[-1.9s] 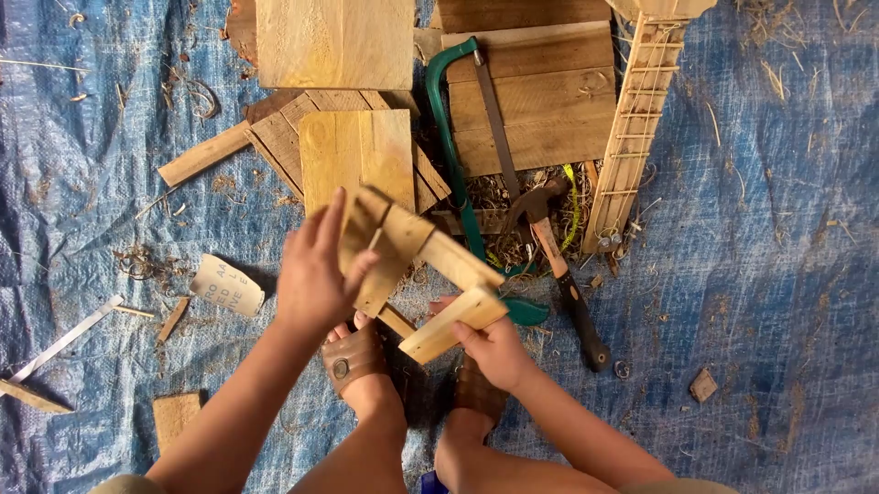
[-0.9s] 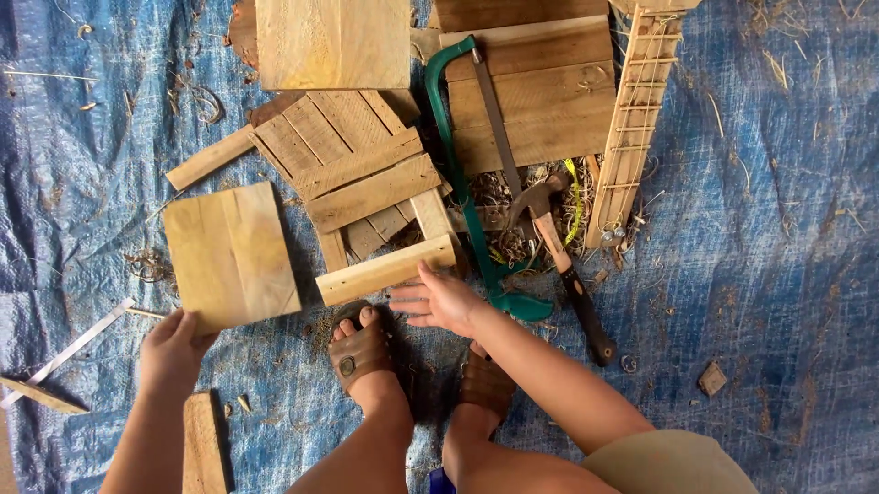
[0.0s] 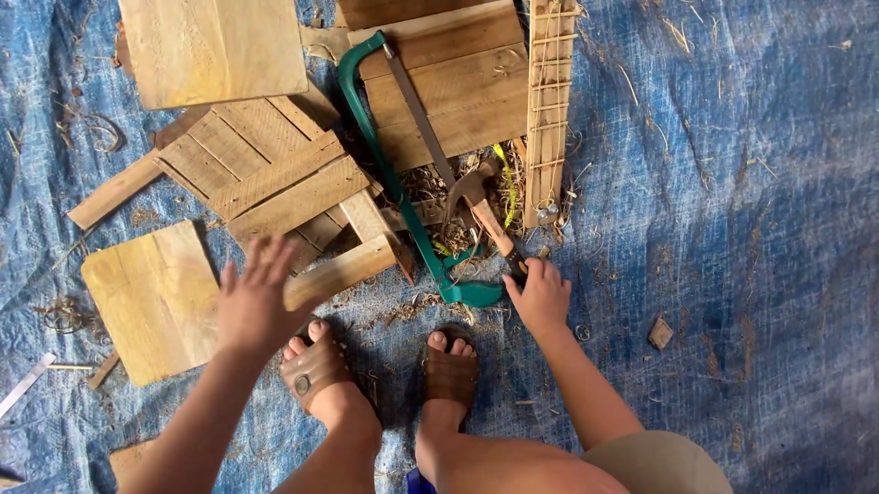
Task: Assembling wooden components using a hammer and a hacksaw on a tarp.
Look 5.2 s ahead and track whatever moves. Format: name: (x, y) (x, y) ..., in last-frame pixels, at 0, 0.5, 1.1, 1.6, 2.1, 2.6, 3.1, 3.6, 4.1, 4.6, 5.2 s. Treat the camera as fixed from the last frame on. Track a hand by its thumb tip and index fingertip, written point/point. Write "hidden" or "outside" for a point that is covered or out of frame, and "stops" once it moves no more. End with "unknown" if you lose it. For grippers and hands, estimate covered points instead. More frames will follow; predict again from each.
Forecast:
slatted wooden frame: (305, 222) (303, 210) (263, 232) (274, 220) (275, 220) (277, 219) (277, 222) (277, 221) (275, 222) stops
claw hammer: (503, 242) (514, 228) (422, 243) (422, 251) (413, 271) (418, 258) (408, 257) (407, 261) (400, 252) (398, 243) (410, 241)
left hand: (321, 302)/(300, 239) (305, 289)/(307, 248) (231, 290)/(254, 250) (248, 285)/(265, 254) (245, 286)/(263, 255) (241, 289)/(264, 253) (240, 289)/(263, 255) (242, 291)/(262, 255) (240, 287)/(261, 255) stops
right hand: (506, 277)/(531, 264) (524, 258)/(534, 252) (443, 279)/(447, 273) (446, 286)/(453, 272) (438, 294)/(447, 276) (439, 283)/(448, 277) (435, 289)/(443, 282) (431, 292)/(440, 286) (426, 288)/(436, 288) (421, 284)/(432, 283) (428, 278)/(431, 272)

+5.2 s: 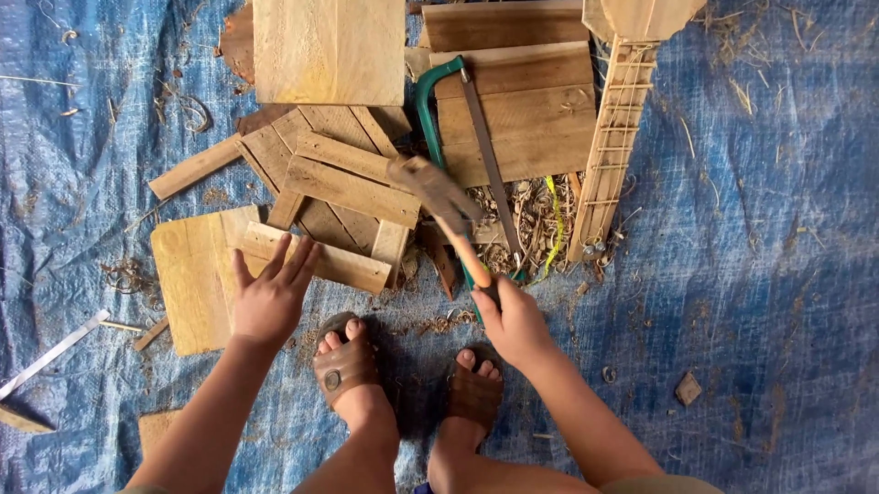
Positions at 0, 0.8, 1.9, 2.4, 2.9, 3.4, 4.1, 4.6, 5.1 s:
slatted wooden frame: (336, 213) (347, 211) (347, 227) stops
claw hammer: (467, 254) (462, 235) (481, 272) (435, 246) (376, 209) (370, 201) (399, 246) (457, 275) (491, 256)
left hand: (294, 270)/(320, 250) (299, 269)/(326, 248) (323, 295)/(310, 249) (295, 244)/(289, 243) (290, 239)/(270, 221) (263, 255)/(253, 258) (255, 255)/(262, 262) (268, 252)/(272, 261) (258, 254)/(265, 261)
right hand: (476, 291)/(478, 286) (470, 270)/(476, 284) (486, 307)/(479, 310) (448, 283)/(454, 292) (393, 248)/(411, 252) (391, 244)/(407, 255) (413, 284)/(420, 292) (468, 310)/(465, 323) (494, 285)/(489, 303)

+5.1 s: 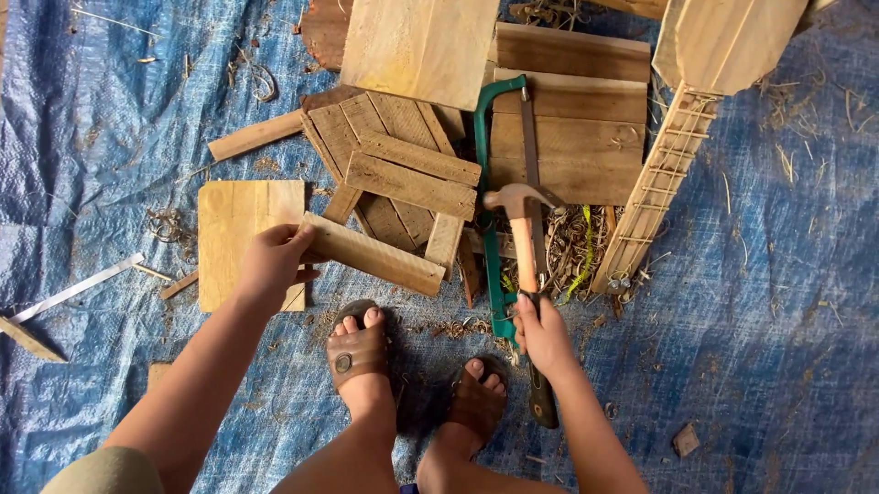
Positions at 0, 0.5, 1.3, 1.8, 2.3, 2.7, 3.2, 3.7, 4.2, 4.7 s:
slatted wooden frame: (396, 213) (391, 214) (383, 220) (375, 226) (362, 239) (308, 216) (295, 207) (299, 209) (293, 204) (291, 210)
claw hammer: (526, 268) (511, 270) (502, 267) (506, 268) (504, 261) (502, 263) (501, 260) (503, 262) (499, 254) (435, 267)
square panel of joined planks: (383, 165) (383, 165) (383, 165) (383, 165) (379, 177) (386, 179) (380, 182) stops
left hand: (307, 224)/(310, 233) (299, 223)/(301, 232) (393, 248)/(373, 184) (413, 244)/(426, 171) (400, 261)/(420, 191) (411, 265)/(394, 233) (391, 261)/(371, 233) (364, 218)/(290, 178) (350, 216)/(307, 192) (332, 212)/(298, 190)
right hand: (524, 296)/(515, 313) (510, 294)/(509, 316) (507, 298)/(504, 316) (506, 291)/(505, 315) (504, 289)/(503, 307) (503, 291)/(502, 308) (502, 291)/(502, 307) (503, 290)/(502, 308) (500, 284)/(506, 307) (442, 295)/(453, 306)

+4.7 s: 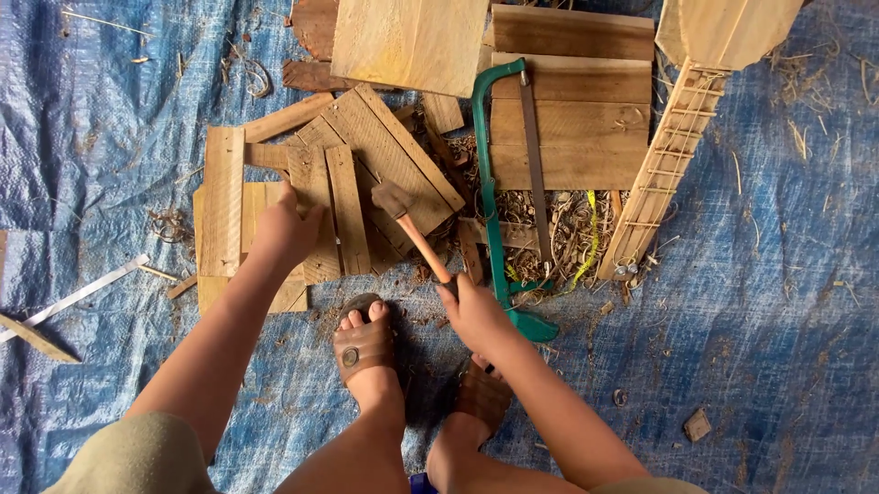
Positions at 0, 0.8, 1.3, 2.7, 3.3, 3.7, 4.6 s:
slatted wooden frame: (284, 207) (266, 180) (348, 251) (366, 258) (360, 248) (350, 241) (354, 240)
claw hammer: (431, 261) (433, 255) (499, 265) (484, 253) (484, 254) (484, 258) (454, 250)
left hand: (326, 208)/(290, 187) (315, 179)/(291, 151) (379, 297)/(369, 248) (346, 308)/(344, 318) (323, 303)/(317, 317) (302, 283)/(300, 300) (306, 287)/(307, 308)
right hand: (440, 289)/(452, 300) (445, 288)/(451, 305) (506, 299)/(497, 312) (488, 285)/(488, 306) (489, 287)/(491, 307) (488, 297)/(494, 309) (462, 283)/(473, 289)

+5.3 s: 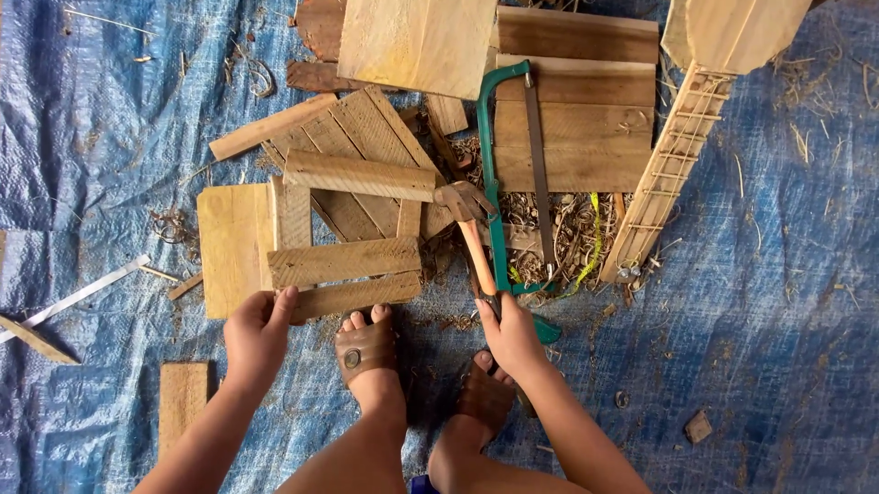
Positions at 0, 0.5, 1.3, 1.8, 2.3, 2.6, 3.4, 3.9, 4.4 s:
slatted wooden frame: (350, 233) (353, 229) (348, 238) (349, 237) (357, 233) (345, 242) (348, 251) (353, 251) (355, 259)
claw hammer: (481, 268) (466, 280) (507, 280) (465, 286) (467, 284) (465, 282) (423, 275) (480, 270) (471, 274)
left hand: (289, 288)/(294, 308) (288, 281)/(293, 301) (292, 290)/(291, 316) (290, 293)/(293, 316) (303, 288)/(308, 311) (289, 301)/(291, 323) (288, 307)/(289, 327) (273, 283)/(283, 310) (292, 209)/(275, 214)
right hand: (479, 302)/(486, 313) (470, 316)/(480, 316) (500, 307)/(502, 314) (467, 325)/(475, 327) (469, 322)/(474, 328) (471, 324)/(479, 332) (443, 313)/(460, 322) (482, 308)/(481, 312) (477, 310)/(480, 317)

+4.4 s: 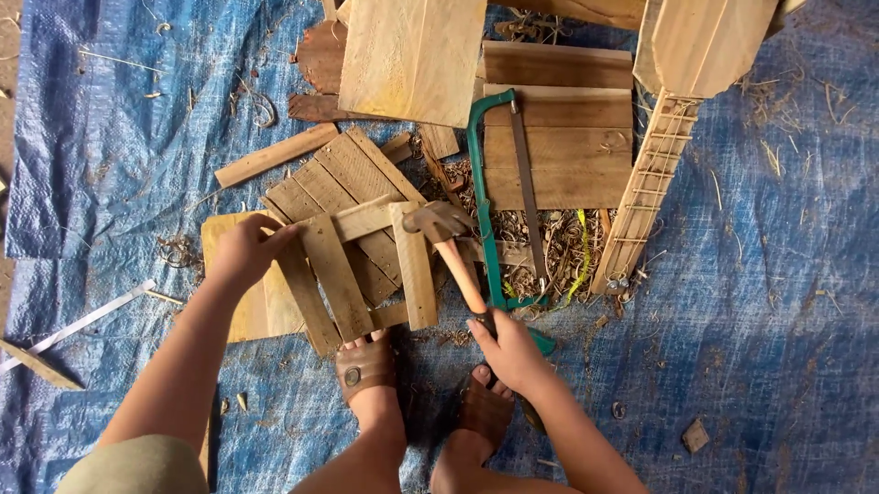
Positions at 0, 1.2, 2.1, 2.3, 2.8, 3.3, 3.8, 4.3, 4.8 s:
slatted wooden frame: (354, 274) (356, 274) (351, 273) (352, 273) (359, 275) (352, 274) (344, 277) (334, 292) (334, 292)
claw hammer: (467, 285) (453, 269) (497, 266) (495, 279) (520, 292) (512, 297) stops
square panel of joined planks: (352, 214) (352, 214) (352, 214) (352, 214) (352, 214) (352, 214) (352, 214) (362, 234) (361, 235)
left hand: (293, 228)/(276, 233) (307, 342)/(320, 361) (307, 342)/(320, 355) (317, 342)/(300, 383) (423, 233)/(414, 204) (410, 228)/(400, 202) (428, 243)/(416, 211) (435, 282)/(409, 231) (436, 285)/(411, 231)
right hand: (475, 321)/(477, 328) (462, 309)/(475, 318) (488, 307)/(490, 315) (488, 320)/(490, 327) (515, 317)/(519, 340) (509, 327)/(515, 337) stops

